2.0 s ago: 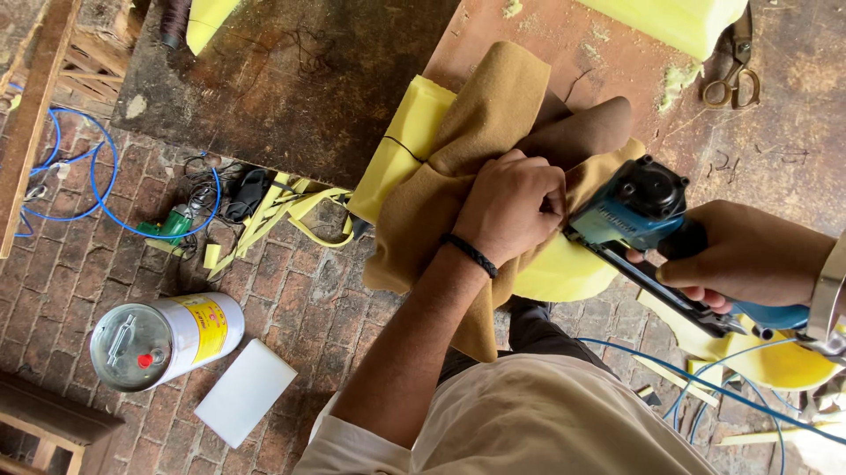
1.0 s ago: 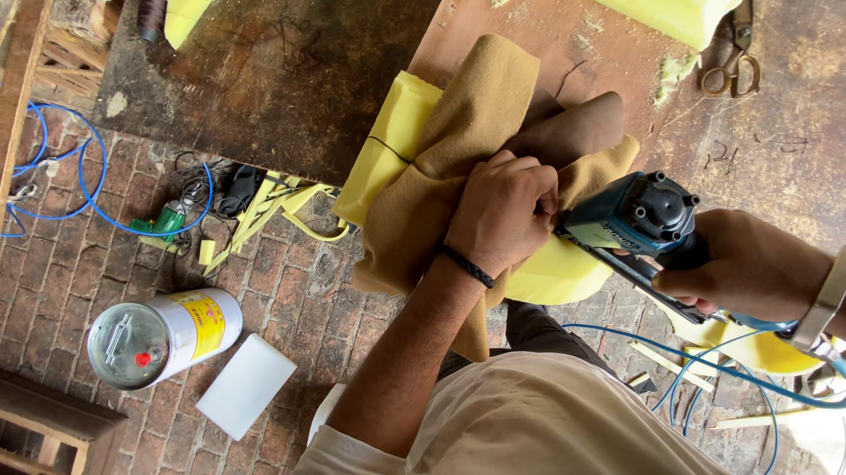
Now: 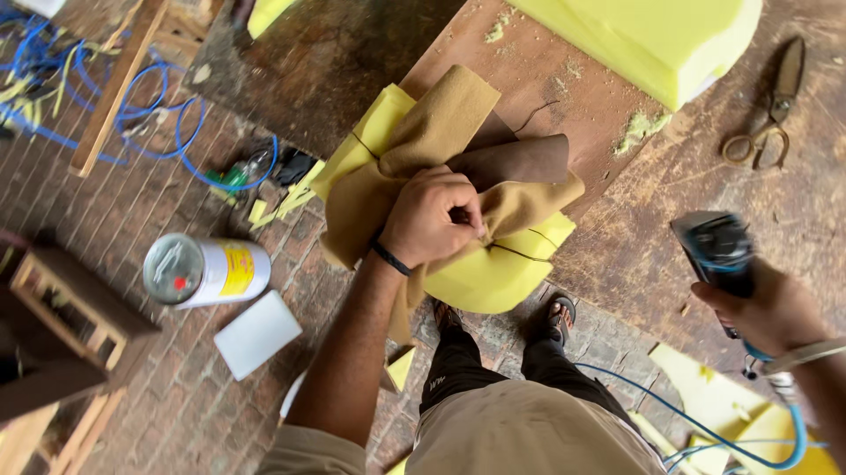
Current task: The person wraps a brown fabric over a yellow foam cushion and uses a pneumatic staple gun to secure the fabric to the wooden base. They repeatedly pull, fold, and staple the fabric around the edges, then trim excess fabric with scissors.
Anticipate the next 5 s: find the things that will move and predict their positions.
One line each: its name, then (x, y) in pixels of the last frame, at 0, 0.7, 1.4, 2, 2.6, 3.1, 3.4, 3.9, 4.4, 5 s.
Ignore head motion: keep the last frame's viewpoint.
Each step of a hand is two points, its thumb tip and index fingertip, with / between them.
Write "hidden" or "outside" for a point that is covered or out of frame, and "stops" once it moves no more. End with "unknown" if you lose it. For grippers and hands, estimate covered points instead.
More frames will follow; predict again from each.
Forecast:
blue pneumatic staple gun: (720, 264) (679, 235) (745, 367) stops
brown fabric with tan backing: (449, 172) (433, 183) (487, 228) (584, 266) (546, 251) (556, 227) (557, 219) (559, 229) (573, 221) (572, 229)
wooden base with yellow foam padding: (555, 92) (555, 92) (551, 95) (596, 112) stops
left hand: (479, 220)/(466, 220) (503, 230)/(497, 226) (406, 151)/(349, 124) (435, 264)/(452, 245) (436, 321)/(459, 305) (512, 280)/(498, 264) (554, 290)/(530, 263) (484, 331)/(480, 329) (532, 286)/(540, 270) (522, 287)/(566, 294)
right hand: (691, 289)/(712, 273) (633, 233)/(627, 219) (561, 245)/(605, 200) (518, 356)/(538, 314) (469, 369)/(504, 285) (548, 259)/(554, 219) (559, 260)/(555, 231) (544, 276)/(549, 232) (562, 328)/(608, 260) (649, 216)/(692, 179)

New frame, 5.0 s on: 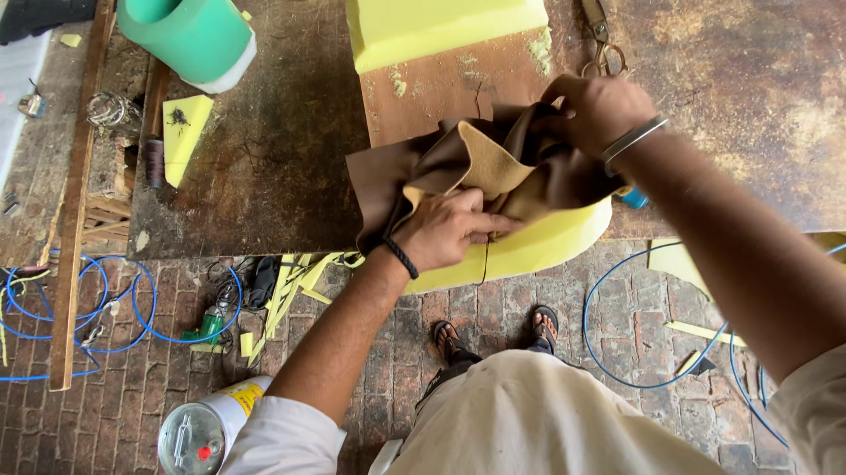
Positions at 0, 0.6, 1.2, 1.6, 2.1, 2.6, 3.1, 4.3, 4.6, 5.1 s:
blue pneumatic staple gun: (634, 198) (634, 198) (617, 185) (672, 339) (569, 303) (586, 297) (570, 300) (567, 311) (567, 301) (581, 279)
brown fabric with tan backing: (489, 172) (508, 157) (505, 157) (500, 178) (506, 187) (509, 184) (520, 193) (523, 185) (520, 183) (517, 181)
left hand: (484, 239)/(516, 222) (479, 247)/(486, 236) (470, 232)/(484, 229) (500, 292)/(499, 250) (512, 281)/(504, 276) (504, 297)/(503, 297) (510, 305)/(507, 305) (497, 256)/(495, 243) (498, 253)/(494, 243) (506, 254)/(500, 246)
right hand: (530, 129)/(543, 91) (642, 79)/(637, 99) (572, 201)/(612, 152) (652, 352)/(669, 360) (573, 328)/(591, 339) (596, 335)/(621, 346) (586, 331)/(607, 345) (575, 334)/(569, 322) (579, 335)/(598, 356) (622, 325)/(635, 327)

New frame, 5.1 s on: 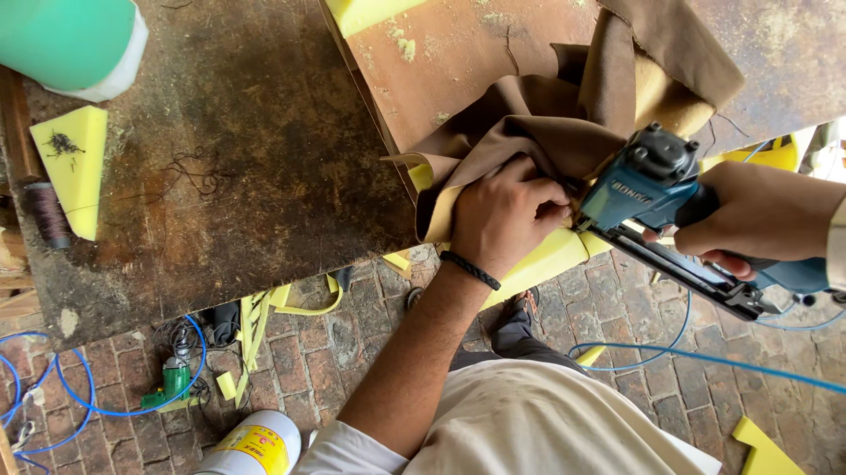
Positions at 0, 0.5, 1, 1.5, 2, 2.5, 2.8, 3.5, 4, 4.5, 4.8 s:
blue pneumatic staple gun: (668, 218) (654, 244) (654, 268) (637, 260) (673, 285) (721, 164) (677, 105) outside outside stops
brown fabric with tan backing: (568, 125) (572, 121) (578, 134) (573, 133) (573, 132) (548, 121) (549, 90) (560, 154) (545, 200) (548, 201) (554, 209)
left hand: (570, 211)/(562, 203) (571, 212)/(566, 200) (564, 212)/(555, 207) (568, 213)/(561, 208) (571, 214)/(564, 207) (528, 187)/(521, 178) (525, 151)/(512, 127) (489, 271)/(475, 253) (516, 106)/(503, 83) (489, 158)/(462, 147) (524, 137)/(538, 129)
right hand: (690, 253)/(705, 252) (663, 277)/(696, 286) (636, 295)/(643, 300) (643, 306)/(679, 319) (653, 311)/(676, 334) (705, 183)/(716, 178) (673, 125)/(671, 116) (512, 1)/outside (535, 123)/(504, 25) (531, 147)/(547, 136) (545, 181)/(539, 156)

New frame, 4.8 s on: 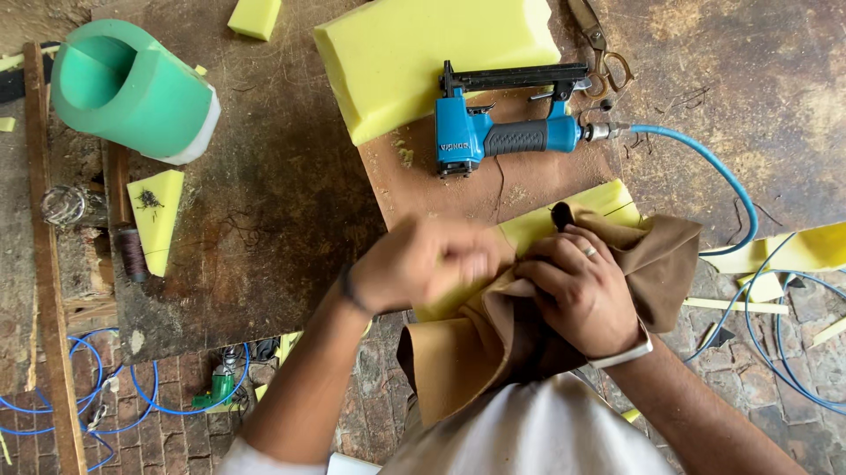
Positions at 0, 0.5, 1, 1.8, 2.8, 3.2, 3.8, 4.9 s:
blue pneumatic staple gun: (504, 125) (504, 125) (504, 125) (504, 125) (504, 125) (504, 125) (496, 119) (630, 304)
brown fabric with tan backing: (535, 317) (542, 317) (534, 328) (551, 322) (534, 319) (534, 316) (535, 311) (499, 325)
left hand: (494, 265)/(509, 259) (518, 258)/(535, 262) (495, 248)/(530, 250) (502, 264)/(492, 259) (425, 143)/(433, 149) (510, 257)/(520, 242) (508, 234)/(509, 234) (530, 237)/(526, 238)
right hand: (531, 287)/(524, 265) (543, 302)/(546, 285) (535, 298)/(545, 286) (651, 354)/(658, 345) (513, 268)/(535, 261) (518, 264)/(539, 258) (485, 162)/(498, 92) (627, 356)/(639, 347)

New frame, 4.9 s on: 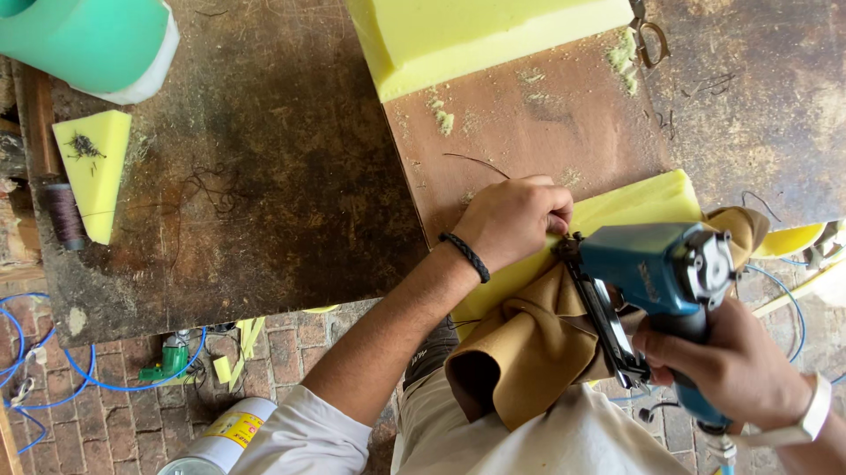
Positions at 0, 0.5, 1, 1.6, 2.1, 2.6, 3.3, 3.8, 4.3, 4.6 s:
blue pneumatic staple gun: (654, 297) (682, 312) (672, 310) (644, 309) (664, 313) (639, 311) (777, 287) (760, 147) stops
large brass-handled scissors: (648, 37) (648, 37) (648, 37) (648, 37) (648, 37) (648, 37) (648, 37) (648, 37) outside outside
left hand: (563, 223)/(558, 224) (568, 226)/(568, 228) (567, 225)/(563, 226) (567, 225)/(561, 224) (560, 218)/(549, 215) (569, 220)/(557, 220) (553, 214)/(546, 209) (481, 211)/(486, 206) (451, 248)/(444, 250) (436, 202)/(435, 202)
right hand: (645, 349)/(655, 339) (658, 356)/(665, 346) (657, 345)/(655, 331) (645, 361)/(645, 353) (648, 345)/(642, 331) (629, 357)/(652, 377) (720, 316)/(721, 298) (701, 173)/(723, 108) (604, 8)/outside (589, 21)/outside

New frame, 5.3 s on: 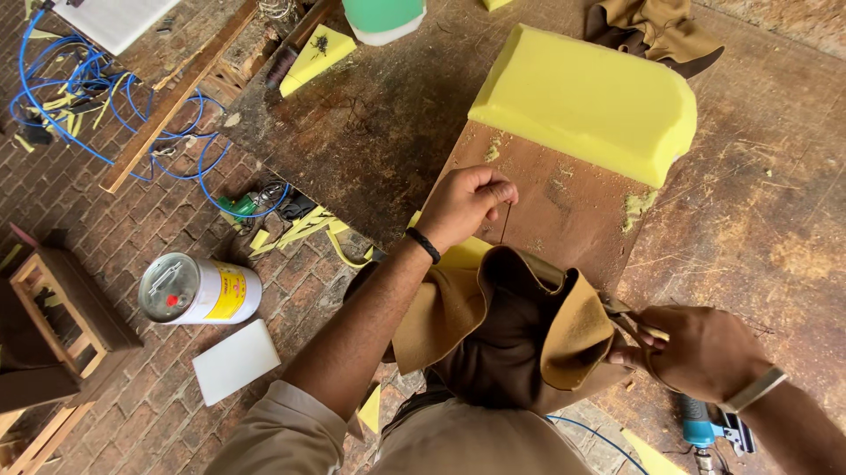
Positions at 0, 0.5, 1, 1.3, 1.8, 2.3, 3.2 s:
brown fabric with tan backing: (502, 323) (502, 323) (500, 323) (536, 346) (533, 360) (533, 360) (492, 281)
large brass-handled scissors: (615, 314) (594, 299) (636, 280) (522, 373) (414, 423) (404, 402) (566, 435)
left hand: (509, 188)/(511, 198) (447, 150)/(454, 145) (401, 287)/(390, 281) (418, 377)/(432, 370) (427, 284)/(426, 285) (422, 270)/(421, 274) (358, 265)/(352, 248)
right hand: (614, 355)/(636, 338) (603, 333)/(612, 328) (613, 341)/(627, 345) (492, 426)/(498, 426) (399, 463)/outside (386, 431)/(381, 463) outside

